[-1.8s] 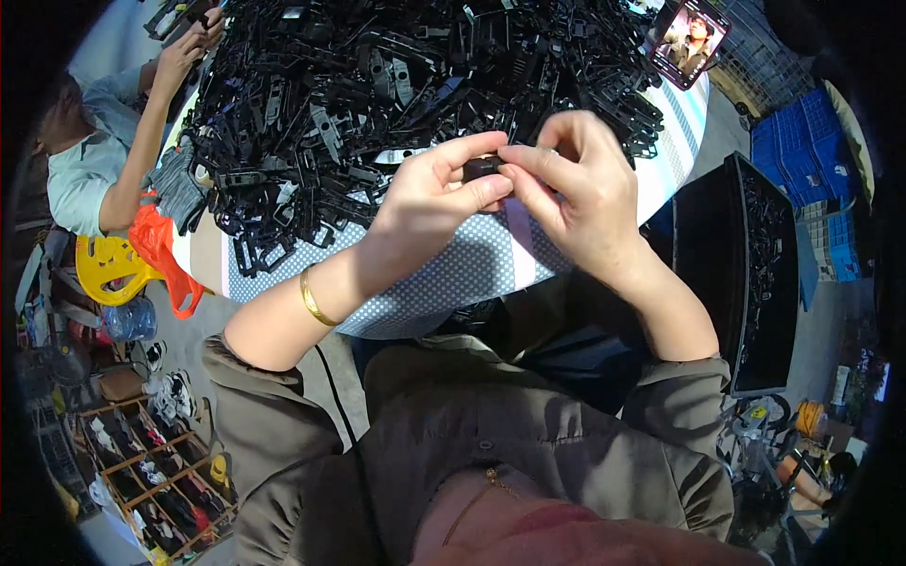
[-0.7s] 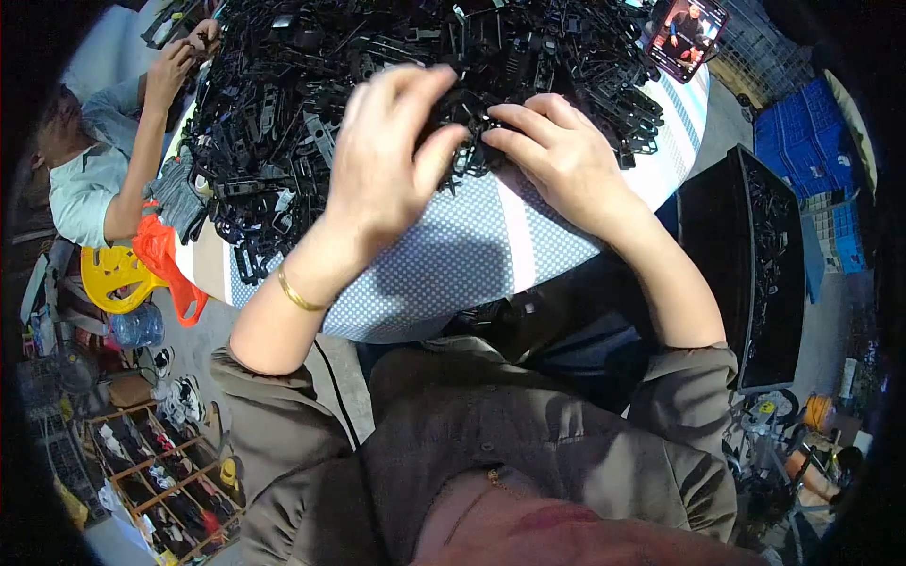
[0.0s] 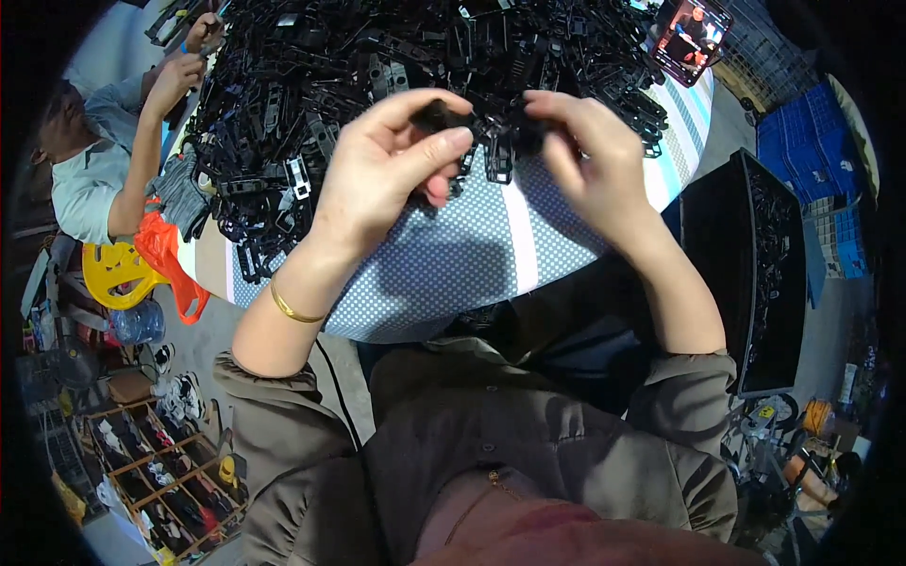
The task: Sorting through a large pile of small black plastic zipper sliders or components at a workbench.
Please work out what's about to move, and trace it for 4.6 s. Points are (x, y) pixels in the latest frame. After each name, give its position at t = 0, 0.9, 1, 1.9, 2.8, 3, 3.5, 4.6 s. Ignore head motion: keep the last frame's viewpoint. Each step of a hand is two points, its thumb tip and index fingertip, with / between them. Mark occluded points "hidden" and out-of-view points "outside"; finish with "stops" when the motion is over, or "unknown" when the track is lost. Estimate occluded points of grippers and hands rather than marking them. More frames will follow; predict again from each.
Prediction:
black plastic latch body: (443, 119) (484, 159) (490, 153) (532, 181) (519, 163) (516, 162) (491, 158) hidden
left hand: (460, 136)/(460, 109) (478, 170)/(495, 139) (475, 164)/(493, 135) (503, 178)/(518, 165) (474, 154)/(497, 144) (475, 153)/(493, 142) (483, 161)/(486, 120) (419, 173)/(424, 152)
right hand: (545, 139)/(531, 110) (531, 174)/(519, 150) (538, 170)/(527, 145) (530, 66)/(536, 34) (534, 181)/(532, 138) (534, 180)/(533, 142) (522, 177)/(511, 138) (506, 185)/(514, 161)

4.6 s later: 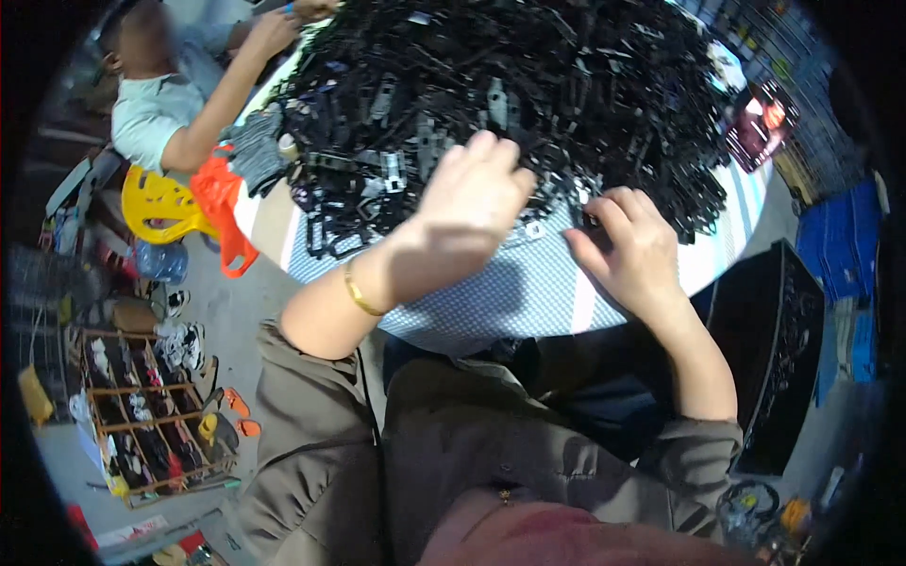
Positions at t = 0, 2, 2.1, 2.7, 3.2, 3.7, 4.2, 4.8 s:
black plastic latch body: hidden (537, 177) (537, 186) (570, 192) (578, 202) (578, 206) (589, 263) (588, 220)
left hand: (510, 202)/(517, 184) (548, 184)/(534, 158) (551, 191)/(536, 155) (567, 202)/(576, 166) (563, 195)/(568, 167) (571, 210)/(570, 170) (588, 252)/(589, 228) (568, 213)/(577, 200)
right hand: (582, 234)/(594, 213) (595, 227)/(601, 227) (602, 221)/(606, 221) (605, 209)/(614, 208) (598, 213)/(605, 220) (593, 221)/(617, 236) (635, 208)/(623, 183) (617, 217)/(615, 199)

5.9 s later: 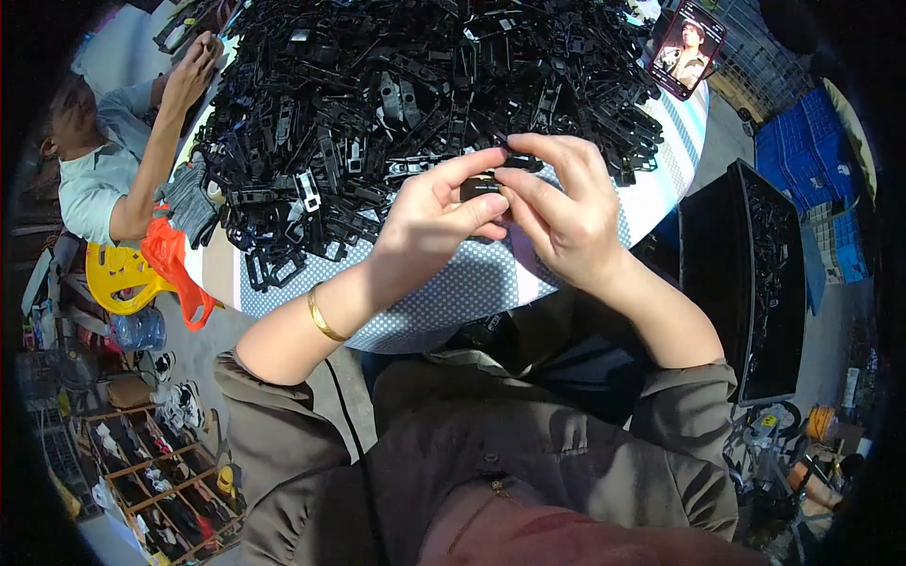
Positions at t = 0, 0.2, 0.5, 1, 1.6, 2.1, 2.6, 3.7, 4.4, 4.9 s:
black plastic latch body: (484, 188) (500, 178) (509, 197) hidden hidden hidden hidden hidden hidden hidden
black plastic latch body: hidden hidden hidden hidden hidden (479, 189) (496, 178) (508, 182) (498, 182) (483, 175)
left hand: (493, 196)/(497, 157) (491, 188)/(493, 134) (495, 204)/(507, 148) (479, 191)/(477, 173) (419, 117)/(410, 91) (474, 151)/(492, 164) (478, 178)/(493, 148) (475, 171)/(506, 167) (484, 178)/(504, 157) (476, 178)/(480, 137)
right hand: (514, 189)/(510, 169) (517, 190)/(513, 152) (536, 217)/(525, 188) (517, 197)/(512, 175) (514, 199)/(518, 186) (520, 217)/(518, 187) (519, 194)/(512, 164) (536, 186)/(541, 165) (509, 202)/(512, 158) (515, 215)/(511, 169)

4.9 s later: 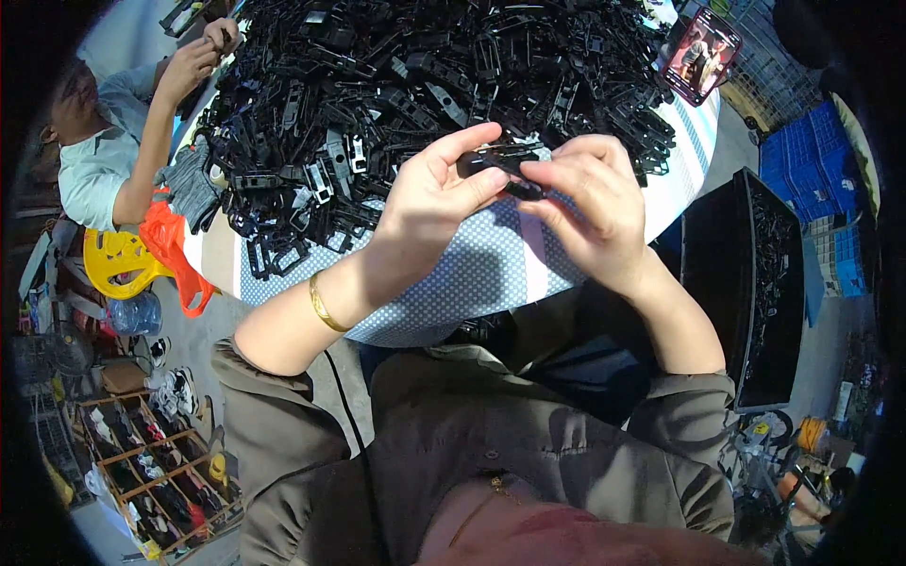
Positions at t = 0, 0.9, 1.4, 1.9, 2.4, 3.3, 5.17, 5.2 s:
black plastic latch body: (498, 170) (549, 284) hidden hidden hidden hidden hidden hidden
black plastic latch body: hidden hidden hidden (486, 145) (500, 169) (533, 221) (544, 233) (549, 251)
left hand: (492, 172)/(496, 131) (545, 287)/(566, 253) (435, 116)/(460, 93) (473, 144)/(494, 123) (494, 176)/(510, 147) (532, 210)/(540, 185) (537, 236)/(546, 196) (547, 258)/(556, 225)
right hand: (529, 212)/(528, 166) (545, 170)/(545, 148) (505, 188)/(506, 163) (555, 161)/(551, 139) (544, 198)/(527, 161) (489, 84)/(464, 28) (570, 162)/(556, 158) (577, 152)/(563, 152)

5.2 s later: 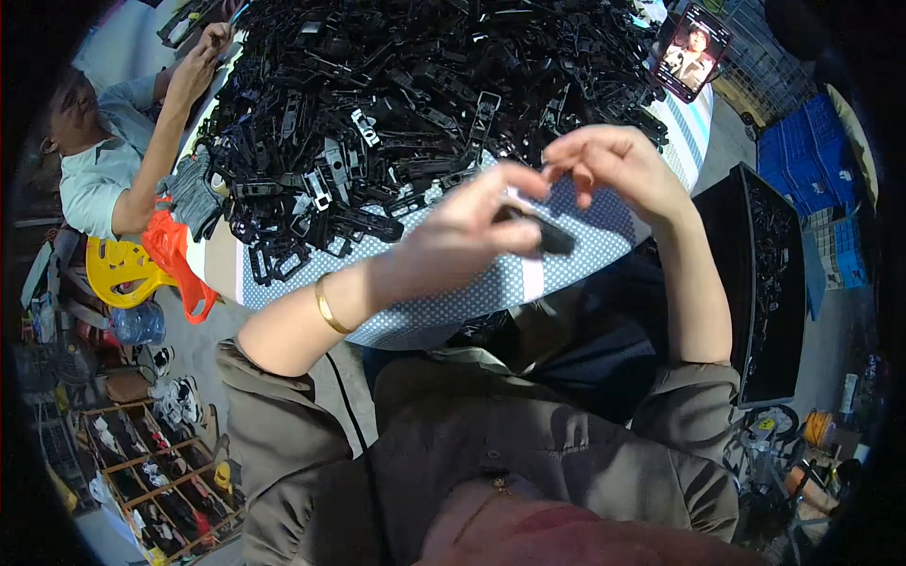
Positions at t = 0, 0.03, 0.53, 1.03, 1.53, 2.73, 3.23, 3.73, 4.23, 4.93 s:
black plastic latch body: (539, 232) (545, 250) hidden hidden hidden hidden hidden hidden hidden hidden
black plastic latch body: hidden hidden hidden (452, 83) (465, 140) (473, 115) (431, 91) (483, 137) (498, 145) (487, 148)
left hand: (533, 235)/(541, 196) (543, 257)/(552, 225) (428, 103)/(450, 67) (439, 103)/(445, 75) (472, 153)/(468, 123) (440, 117)/(446, 95) (389, 98)/(403, 78) (448, 125)/(466, 115) (469, 144)/(484, 126) (482, 147)/(479, 120)
right hand: (564, 161)/(550, 158) (570, 152)/(557, 153) (526, 156)/(535, 118) (495, 211)/(488, 190) (517, 182)/(512, 174) (561, 128)/(560, 126) (528, 149)/(490, 117) (515, 96)/(530, 78) (535, 157)/(519, 137) (527, 169)/(545, 123)

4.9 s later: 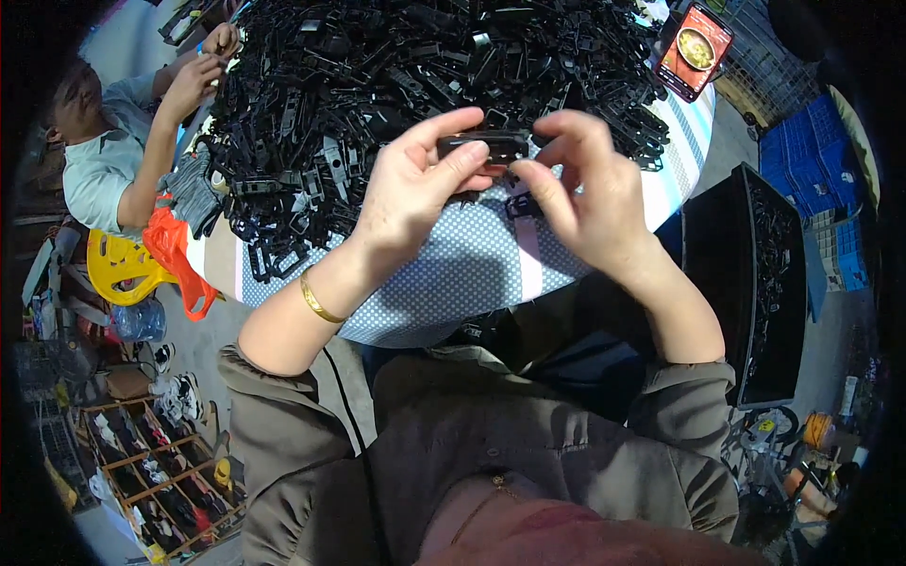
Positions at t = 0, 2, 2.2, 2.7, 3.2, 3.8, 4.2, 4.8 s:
small black slotted clip: (524, 205) (530, 183) (528, 186) (531, 189) (529, 173) (545, 179) (539, 167) (530, 148)
left hand: (480, 146)/(477, 119) (503, 203)/(503, 208) (497, 188)/(496, 178) (511, 219)/(497, 210) (506, 199)/(514, 177) (471, 152)/(456, 135) (465, 119)/(443, 77) (482, 139)/(484, 109)
right hand: (524, 168)/(542, 122) (544, 173)/(544, 167) (553, 189)/(563, 183) (539, 167)/(536, 162) (533, 171)/(530, 140) (545, 161)/(538, 149) (521, 220)/(542, 186) (549, 172)/(549, 158)

